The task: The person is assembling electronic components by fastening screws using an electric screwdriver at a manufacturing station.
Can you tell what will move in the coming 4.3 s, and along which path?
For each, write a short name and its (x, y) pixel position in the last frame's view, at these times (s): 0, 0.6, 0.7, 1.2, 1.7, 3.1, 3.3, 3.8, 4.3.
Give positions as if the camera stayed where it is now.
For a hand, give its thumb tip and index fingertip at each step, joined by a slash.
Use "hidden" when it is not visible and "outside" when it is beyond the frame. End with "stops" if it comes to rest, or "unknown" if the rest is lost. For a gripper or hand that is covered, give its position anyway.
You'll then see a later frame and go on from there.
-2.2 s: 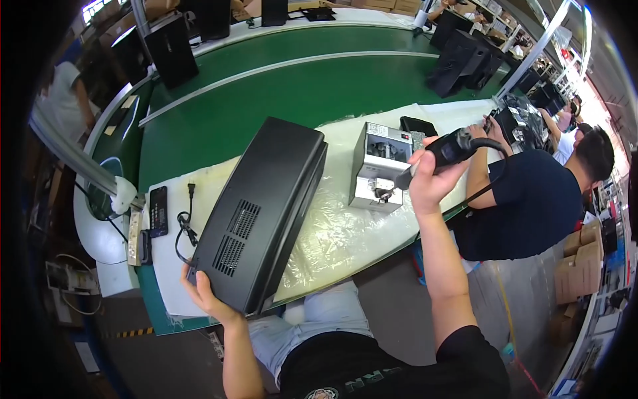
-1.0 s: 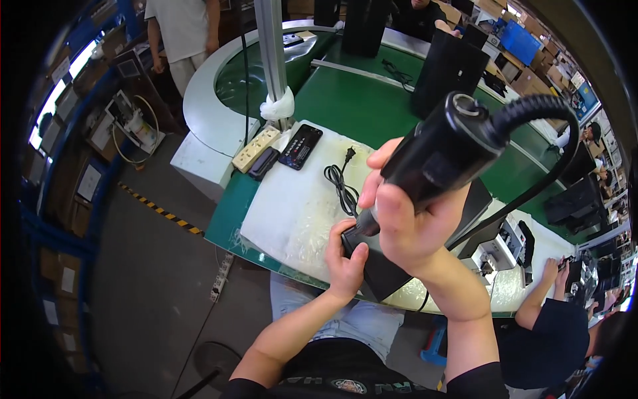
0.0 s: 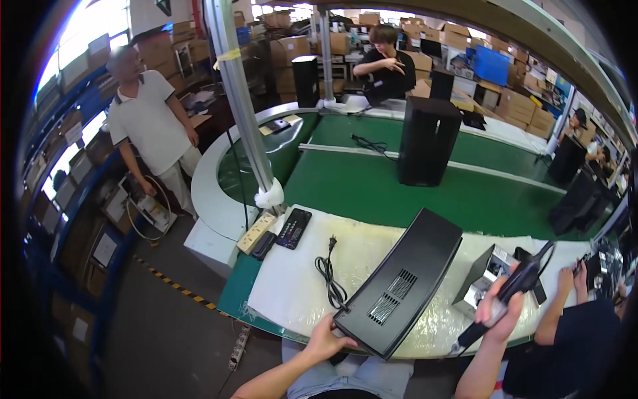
black corded electric screwdriver: (501, 302) (422, 325) (420, 326) (424, 328) (421, 325) (399, 286) (401, 287) (421, 283) (439, 279)
black speaker cabinet with power cord: (401, 282) (398, 186) (402, 172) (408, 168) (406, 160) (402, 156) stops
left hand: (357, 340)/(345, 314) (357, 195)/(364, 198) (355, 173)/(361, 181) (355, 122)/(360, 139) (372, 144)/(373, 159) (358, 268)/(361, 260) (359, 268)/(362, 259) (363, 267)/(365, 258) (370, 265)/(369, 249)
right hand: (517, 295)/(512, 262) (417, 317)/(407, 308) (415, 317)/(405, 307) (411, 317)/(404, 314) (415, 316)/(403, 307) (400, 267)/(395, 268) (402, 267)/(400, 271) (421, 254)/(434, 243) (368, 247)/(366, 243)

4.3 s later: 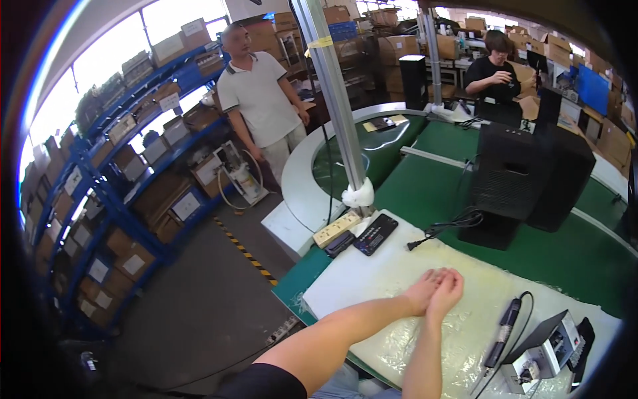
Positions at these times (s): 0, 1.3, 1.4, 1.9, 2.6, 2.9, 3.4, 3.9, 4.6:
left hand: (444, 294)/(449, 276) (429, 218)/(427, 216) (431, 232)/(429, 230) (431, 245)/(431, 240) stops
right hand: (449, 274)/(449, 269) (439, 272)/(437, 269) (439, 273)/(436, 270) (433, 275)/(431, 272) stops

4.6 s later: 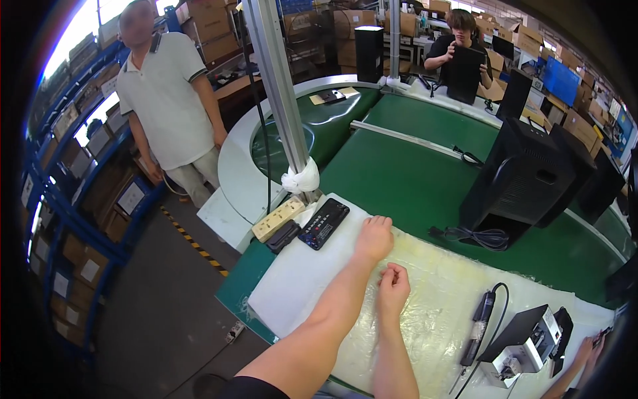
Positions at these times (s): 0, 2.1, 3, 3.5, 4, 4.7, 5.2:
left hand: (388, 232)/(388, 227) (388, 232)/(388, 228) (383, 231)/(385, 225) (382, 232)/(384, 225) (400, 243)/(395, 228) (368, 311)/(369, 298) (339, 350)/(342, 337)
right hand: (389, 270)/(387, 266) (390, 270)/(387, 266) (384, 268)/(385, 264) (382, 269)/(381, 265) (404, 257)/(402, 252) (413, 245)/(411, 239) (393, 286)/(392, 279)

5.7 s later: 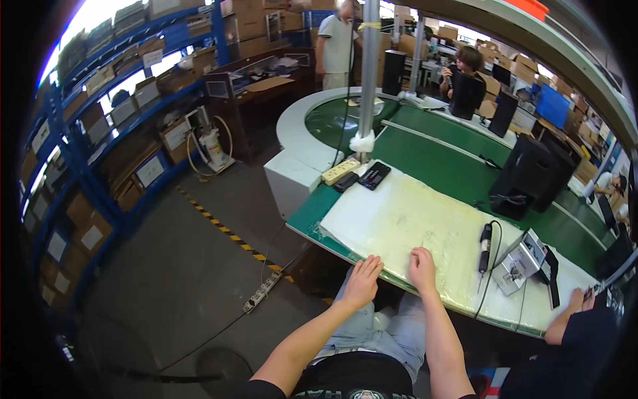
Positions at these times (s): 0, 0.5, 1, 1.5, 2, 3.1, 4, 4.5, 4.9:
left hand: (374, 280)/(381, 264) (368, 282)/(376, 266) (364, 285)/(371, 268) (363, 285)/(370, 269) (361, 287)/(368, 270) (366, 231)/(371, 227) (370, 236)/(373, 232) stops
right hand: (414, 257)/(414, 254) (413, 259)/(413, 255) (413, 260)/(412, 257) (413, 261)/(412, 258) (407, 221)/(406, 219) (406, 216)/(403, 215) (404, 217)/(400, 215) stops

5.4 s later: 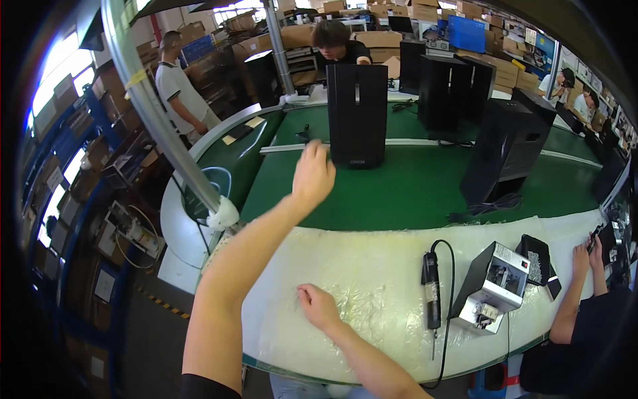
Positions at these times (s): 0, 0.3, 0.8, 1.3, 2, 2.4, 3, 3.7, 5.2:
black corded electric screwdriver: (432, 290) (432, 290) (432, 290) (432, 290) (432, 290) (434, 281) (542, 327) (533, 302) (441, 257)
black speaker cabinet with power cord: (357, 115) (365, 118) (370, 123) (378, 125) (302, 240) (299, 332) (314, 334) stops
left hand: (327, 162)/(326, 150) (359, 85)/(352, 69) (375, 74)/(361, 78) (390, 112)/(381, 99) (191, 249)/(205, 245) (202, 308)/(208, 330) (289, 287)/(287, 268) (383, 327)/(385, 289) (388, 332)/(385, 295)
right hand: (301, 292)/(300, 287) (298, 296)/(297, 291) (298, 298)/(297, 295) (300, 293)/(299, 289) (406, 275)/(407, 270) (429, 292)/(444, 281) (548, 323)/(565, 296) (531, 298)/(550, 282) (409, 264)/(454, 210)

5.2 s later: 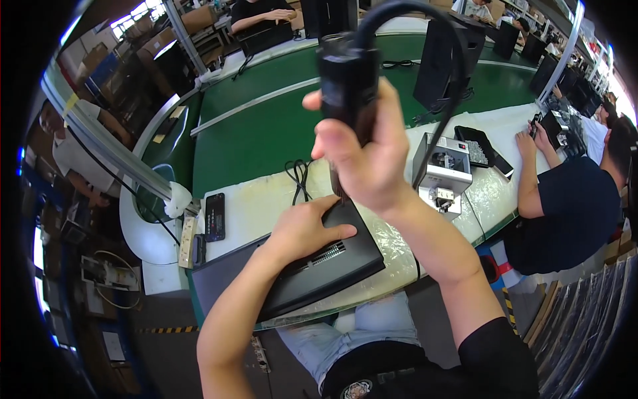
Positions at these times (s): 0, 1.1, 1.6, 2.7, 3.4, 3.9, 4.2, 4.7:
black corded electric screwdriver: (347, 110) (322, 167) (192, 197) (198, 182) (480, 157) (531, 22) outside outside
black speaker cabinet with power cord: (294, 261) (309, 266) (306, 275) (299, 268) (282, 266) (333, 213) (333, 210) (341, 212)
left hand: (354, 232)/(339, 204) (301, 259)/(279, 235) (303, 260)/(281, 237) (289, 252)/(275, 235) (177, 200)/(199, 217) (367, 152)/(343, 120) (370, 152)/(347, 122) (374, 150)/(347, 122)
right hand: (325, 124)/(349, 81) (386, 136)/(351, 27) (192, 214)/(216, 143) (195, 185)/(213, 129) (471, 154)/(493, 137) unknown

